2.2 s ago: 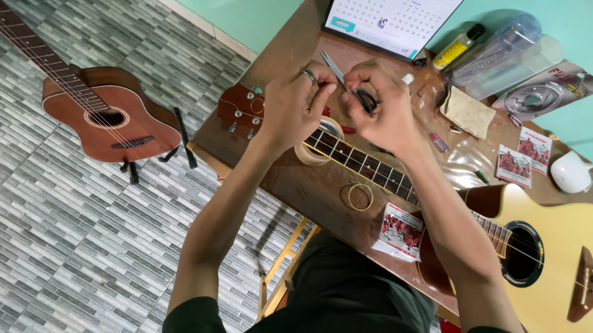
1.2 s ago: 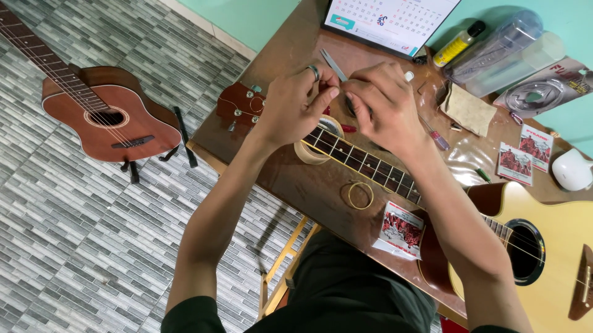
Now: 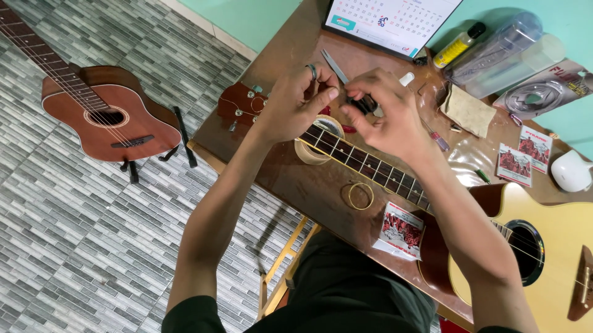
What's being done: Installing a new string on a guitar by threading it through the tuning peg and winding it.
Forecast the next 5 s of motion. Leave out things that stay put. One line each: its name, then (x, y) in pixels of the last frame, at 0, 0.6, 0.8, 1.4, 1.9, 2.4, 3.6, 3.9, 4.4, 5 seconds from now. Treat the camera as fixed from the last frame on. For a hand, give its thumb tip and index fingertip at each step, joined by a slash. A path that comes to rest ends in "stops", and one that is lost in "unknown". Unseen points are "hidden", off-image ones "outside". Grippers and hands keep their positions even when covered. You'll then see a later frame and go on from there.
thin metal guitar string: (342, 90) (344, 94) (345, 94) (348, 91) (346, 89) (348, 90) (303, 70) (273, 88) (269, 93) (274, 89)
left hand: (337, 88)/(336, 90) (339, 90)/(337, 92) (339, 90)/(338, 92) (339, 84)/(327, 94) (340, 89)/(337, 89) (341, 90)/(340, 92) (274, 88)/(276, 89) (270, 64)/(271, 65) (262, 57)/(264, 61) (270, 100)/(282, 93)
right hand: (343, 105)/(346, 91) (349, 99)/(347, 99) (351, 97)/(348, 100) (355, 97)/(358, 84) (352, 94)/(355, 92) (349, 93)/(354, 96) (330, 44)/(332, 42) (275, 103)/(272, 98) (274, 105)/(275, 100) (278, 85)/(279, 90)

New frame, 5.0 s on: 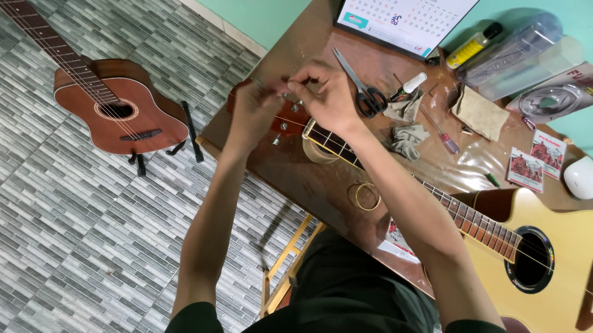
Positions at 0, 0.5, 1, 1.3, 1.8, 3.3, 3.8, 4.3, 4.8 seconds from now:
thin metal guitar string: (286, 87) (298, 86) (302, 79) (303, 77) (306, 73) (311, 90) (309, 81) (322, 90) (295, 100)
left hand: (281, 98)/(293, 91) (298, 98)/(302, 95) (299, 97)/(301, 95) (299, 99)/(302, 96) (299, 100)/(302, 97) (301, 103)/(288, 107) (303, 91)/(286, 67) (298, 99)/(297, 97) (298, 102)/(291, 101)
right hand: (290, 83)/(291, 88) (296, 68)/(300, 73) (303, 58)/(308, 62) (308, 53)/(315, 60) (314, 44)/(320, 50) (327, 77)/(328, 80) (324, 70)/(324, 67) (353, 78)/(355, 72) (296, 102)/(296, 95)

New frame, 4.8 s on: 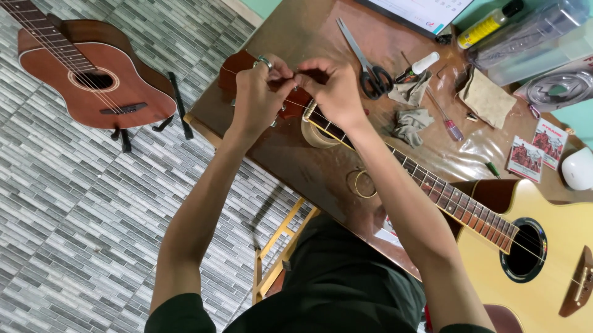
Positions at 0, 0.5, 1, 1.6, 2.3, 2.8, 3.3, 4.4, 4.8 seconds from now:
thin metal guitar string: (295, 78) (290, 76) (290, 74) (291, 67) (298, 63) (292, 70) (307, 62) (299, 71) (294, 69)
left hand: (298, 80)/(290, 79) (294, 82)/(289, 54) (291, 78)/(293, 66) (288, 70)/(292, 69) (295, 68)/(297, 66) (283, 77)/(280, 79) (284, 86)/(268, 93) (294, 79)/(296, 67) (293, 66)/(300, 76)
right hand: (295, 79)/(296, 71) (292, 81)/(287, 75) (292, 81)/(288, 75) (292, 77)/(287, 81) (292, 74)/(284, 66) (310, 58)/(305, 58) (321, 63)/(320, 70) (308, 69)/(299, 69) (320, 64)/(297, 71)

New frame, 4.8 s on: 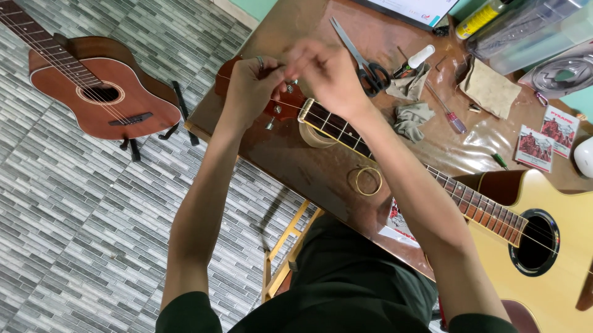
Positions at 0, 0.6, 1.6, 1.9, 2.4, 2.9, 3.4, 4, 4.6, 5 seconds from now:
thin metal guitar string: (286, 72) (284, 66) (285, 66) (288, 66) (291, 61) (291, 60) (289, 60) (292, 64) (292, 62) (285, 64)
left hand: (285, 69)/(294, 79) (283, 64)/(285, 71) (281, 63)/(285, 60) (281, 65)/(283, 60) (275, 62)/(284, 54) (292, 65)/(298, 57) (277, 63)/(286, 60) (278, 60)/(287, 61) (278, 63)/(289, 59) (279, 67)/(286, 67)
right hand: (311, 66)/(289, 74) (288, 76)/(286, 67) (296, 70)/(291, 60) (295, 65)/(293, 65) (301, 61)/(294, 60) (298, 62)/(291, 62) (296, 70)/(301, 66) (299, 78)/(292, 67) (279, 74)/(273, 66) (291, 70)/(283, 56)

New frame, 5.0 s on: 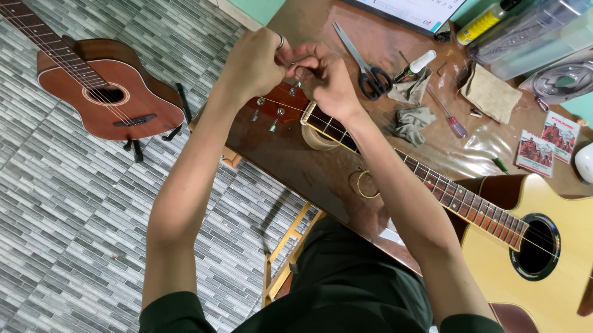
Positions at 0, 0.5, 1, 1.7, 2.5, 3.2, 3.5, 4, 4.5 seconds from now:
thin metal guitar string: (289, 68) (297, 62) (290, 66) (295, 63) (290, 61) (285, 77) (284, 77) (292, 82) (300, 72)
left hand: (283, 70)/(291, 70) (284, 60)/(285, 63) (287, 70)/(291, 70) (286, 66)/(287, 71) (283, 70)/(283, 71) (283, 76)/(281, 76) (279, 70)/(270, 84) (276, 67)/(273, 77) (275, 80)/(285, 84)
right hand: (295, 73)/(288, 60) (312, 68)/(307, 57) (287, 80)/(288, 74) (303, 68)/(301, 65) (297, 74)/(295, 66) (290, 82)/(289, 82) (297, 73)/(300, 68) (304, 77)/(306, 75) (307, 74)/(309, 75)

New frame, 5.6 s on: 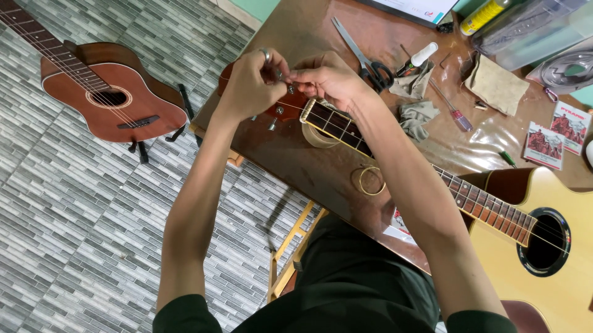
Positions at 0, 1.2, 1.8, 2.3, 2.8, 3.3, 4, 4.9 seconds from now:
thin metal guitar string: (287, 80) (281, 77) (277, 69) (283, 62) (291, 61) (296, 62) (294, 66) (282, 72)
left hand: (281, 86)/(286, 82) (263, 70)/(263, 70) (262, 61)/(259, 64) (282, 71)/(274, 71) (286, 72)/(286, 72) (288, 70)/(290, 65) (293, 84)/(292, 79) (277, 72)/(270, 61)
right hand: (287, 78)/(288, 81) (292, 73)/(289, 75) (290, 71)/(286, 66) (287, 71)/(284, 70) (295, 58)/(293, 59) (304, 55)/(300, 58) (296, 41)/(291, 43) (288, 75)/(286, 75)

